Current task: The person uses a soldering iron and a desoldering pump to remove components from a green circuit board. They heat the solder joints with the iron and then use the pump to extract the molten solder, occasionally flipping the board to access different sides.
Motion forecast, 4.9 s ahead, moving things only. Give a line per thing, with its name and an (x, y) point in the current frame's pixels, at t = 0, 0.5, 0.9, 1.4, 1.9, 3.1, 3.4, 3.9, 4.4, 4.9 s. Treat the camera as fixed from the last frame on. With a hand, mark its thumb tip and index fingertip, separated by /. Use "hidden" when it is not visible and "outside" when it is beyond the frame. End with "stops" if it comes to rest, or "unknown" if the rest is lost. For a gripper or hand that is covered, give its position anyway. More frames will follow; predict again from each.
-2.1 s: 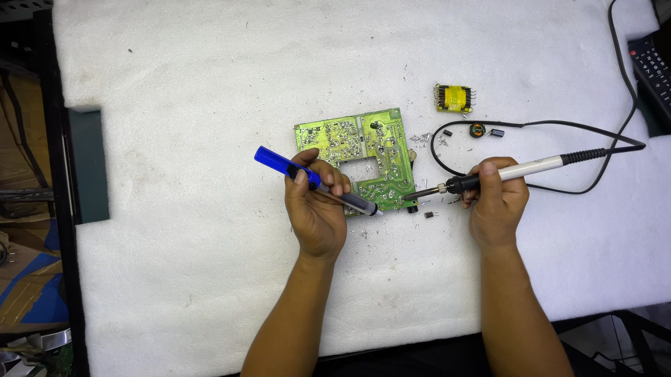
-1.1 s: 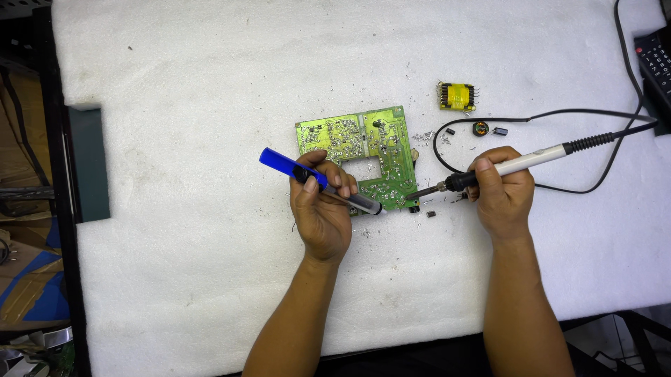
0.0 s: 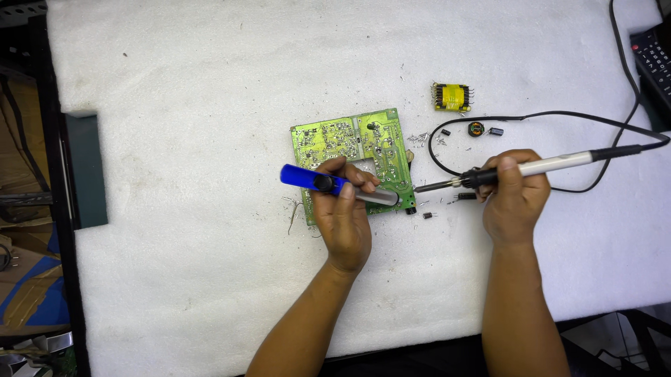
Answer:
blue and silver desoldering pump: (342, 187) (314, 186) (264, 187) (260, 175) (275, 164) (316, 134) (320, 131) (321, 133) (324, 134) (341, 134)
soldering iron: (519, 171) (524, 167) (515, 164) (506, 159) (496, 163) (481, 105) (467, 92) (474, 119) (484, 170) (530, 147)
left hand: (348, 187)/(342, 162) (297, 179)/(316, 163) (214, 164)/(240, 142) (217, 167)/(232, 142) (258, 156)/(249, 135) (316, 126)/(303, 106) (321, 122)/(309, 103) (321, 124)/(307, 104) (325, 126)/(311, 107) (349, 130)/(338, 109)
right hand: (506, 157)/(493, 168) (518, 153)/(507, 162) (510, 149)/(498, 160) (490, 150)/(485, 149) (471, 155)/(468, 153) (447, 116)/(445, 115) (428, 113)/(431, 110) (431, 134)/(432, 129) (448, 168)/(447, 155) (523, 134)/(515, 131)

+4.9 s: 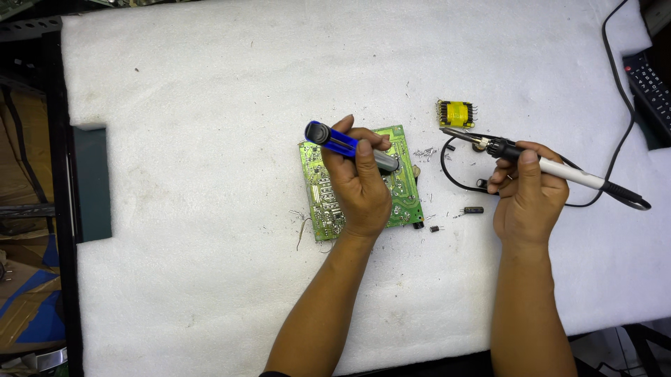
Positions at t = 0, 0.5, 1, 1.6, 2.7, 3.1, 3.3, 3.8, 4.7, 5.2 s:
blue and silver desoldering pump: (353, 149) (260, 174) (260, 160) (259, 153) (310, 144) (309, 143) (310, 142) (311, 141) (317, 140) (317, 140)
soldering iron: (536, 161) (522, 164) (507, 162) (471, 171) (483, 171) (482, 170) (484, 170) (484, 170) (481, 150) (473, 135)
left hand: (361, 145)/(350, 124) (183, 166)/(258, 176) (217, 149)/(225, 126) (234, 141)/(233, 124) (313, 133)/(294, 117) (314, 132)/(294, 115) (315, 131)/(294, 115) (316, 131)/(296, 114) (323, 131)/(303, 113) (320, 132)/(301, 110)
right hand: (528, 149)/(520, 146) (512, 150)/(501, 149) (491, 153)/(485, 146) (462, 171)/(451, 156) (467, 166)/(458, 158) (466, 165)/(458, 159) (468, 164)/(458, 158) (467, 164)/(457, 158) (444, 151)/(444, 147) (435, 142)/(432, 138)

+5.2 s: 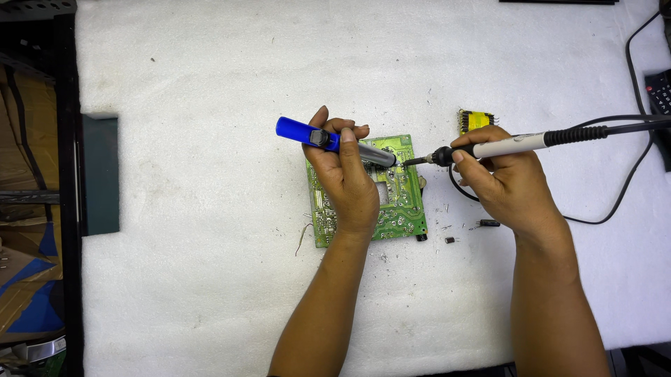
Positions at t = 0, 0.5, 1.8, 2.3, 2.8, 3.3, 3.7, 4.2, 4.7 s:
blue and silver desoldering pump: (339, 145) (351, 145) (307, 147) (332, 143) (339, 145) (349, 146) (350, 146) (248, 162) (271, 142)
soldering iron: (498, 149) (512, 162) (502, 187) (502, 188) (500, 191) (515, 183) (527, 180) (521, 180) (501, 189)
left hand: (342, 136)/(323, 113) (360, 140)/(339, 115) (293, 134)/(279, 116) (340, 136)/(312, 115) (347, 138)/(322, 116) (359, 141)/(336, 117) (359, 142)/(341, 112) (212, 146)/(224, 117) (272, 127)/(253, 110)
right hand: (458, 154)/(454, 149) (486, 160)/(481, 153) (482, 178)/(476, 172) (480, 178)/(475, 174) (471, 177)/(467, 175) (497, 174)/(489, 169) (514, 169)/(506, 164) (506, 170)/(499, 165) (480, 178)/(477, 173)

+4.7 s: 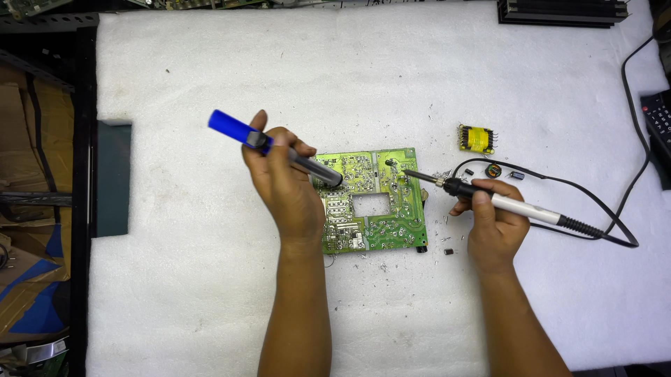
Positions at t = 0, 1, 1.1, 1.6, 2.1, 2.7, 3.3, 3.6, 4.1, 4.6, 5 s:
blue and silver desoldering pump: (279, 151) (239, 156) (230, 160) (260, 155) (297, 164) (306, 160) (286, 167) (290, 166) (291, 167) (295, 169) (297, 170)
soldering iron: (499, 202) (477, 207) (476, 208) (477, 211) (480, 209) (474, 216) (456, 218) (457, 210) (454, 215) (453, 220) (452, 221)
green circuit board: (369, 202) (369, 202) (369, 202) (374, 198) (385, 203) (386, 209) stops
left hand: (281, 137)/(263, 121) (241, 145)/(216, 133) (229, 150)/(204, 141) (262, 140)/(243, 129) (310, 154)/(300, 135) (312, 155)/(304, 138) (286, 150)/(274, 137) (290, 150)/(280, 138) (291, 153)/(281, 139) (297, 156)/(285, 142) (298, 156)/(285, 142)
right hand: (479, 191)/(476, 186) (456, 199)/(459, 184) (455, 200)/(458, 184) (455, 202)/(456, 186) (458, 200)/(457, 188) (450, 207)/(449, 196) (433, 211)/(432, 202) (436, 207)/(433, 201) (435, 207)/(435, 201) (429, 211)/(432, 204) (429, 212)/(431, 204)

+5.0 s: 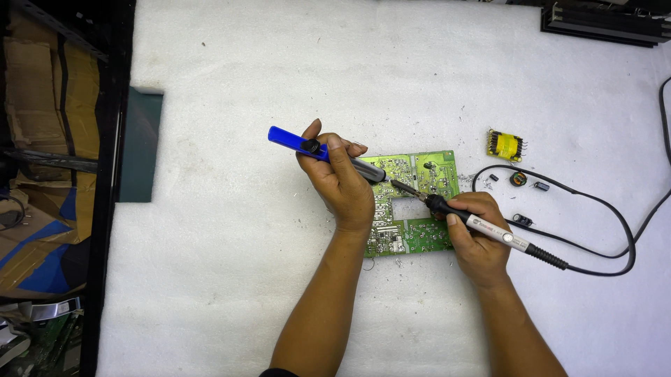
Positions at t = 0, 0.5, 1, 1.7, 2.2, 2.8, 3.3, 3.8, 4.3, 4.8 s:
blue and silver desoldering pump: (328, 155) (345, 155) (265, 176) (268, 158) (292, 143) (281, 140) (288, 141) (307, 144) (339, 152) (359, 176)
soldering iron: (476, 223) (493, 213) (492, 215) (485, 221) (473, 227) (499, 224) (492, 227) (494, 215) (518, 218) (545, 220)
left hand: (332, 141)/(320, 126) (353, 143)/(344, 129) (207, 156)/(274, 177) (268, 144)/(244, 128) (298, 131)/(264, 104) (284, 132)/(271, 114) (291, 133)/(277, 114) (308, 132)/(306, 115) (359, 155)/(344, 136) (394, 209)/(368, 141)
right hand: (453, 212)/(456, 205) (472, 205)/(470, 199) (472, 205)/(471, 200) (463, 212)/(475, 202) (450, 217)/(455, 210) (478, 214)/(485, 210) (467, 215)/(473, 212) (474, 206)/(480, 203) (500, 203)/(506, 203) (525, 203)/(531, 204)

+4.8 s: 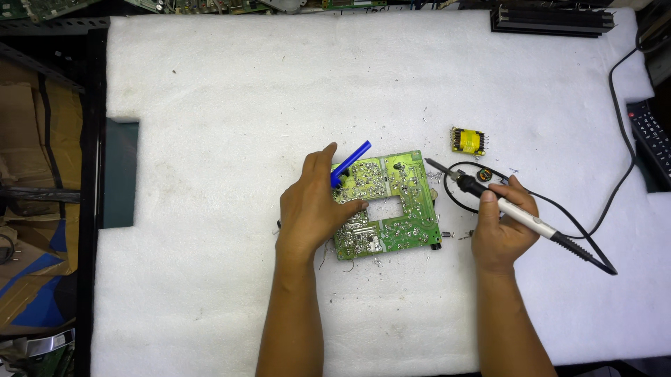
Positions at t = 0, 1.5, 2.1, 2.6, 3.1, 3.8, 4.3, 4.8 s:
blue and silver desoldering pump: (327, 182) (342, 179) (345, 174) (355, 232) (357, 221) (334, 92) (343, 122) (362, 271)
soldering iron: (507, 207) (570, 203) (572, 203) (566, 202) (575, 197) (573, 200) (578, 200) (558, 200)
green circuit board: (382, 206) (378, 151) (377, 196) (377, 198) (379, 202) (369, 125) (376, 144) (375, 214)
left hand: (363, 211)/(333, 148) (379, 153)/(369, 111) (369, 197)/(359, 166) (384, 249)/(367, 221) (378, 238)/(384, 211) (350, 94)/(348, 91) (359, 133)/(358, 132) (366, 266)/(366, 267)
right hand: (488, 193)/(494, 194) (561, 188)/(561, 187) (563, 186)/(561, 185) (560, 186)/(555, 186) (574, 183)/(563, 183) (567, 184)/(561, 185) (573, 186)/(565, 185) (552, 185)/(547, 185)

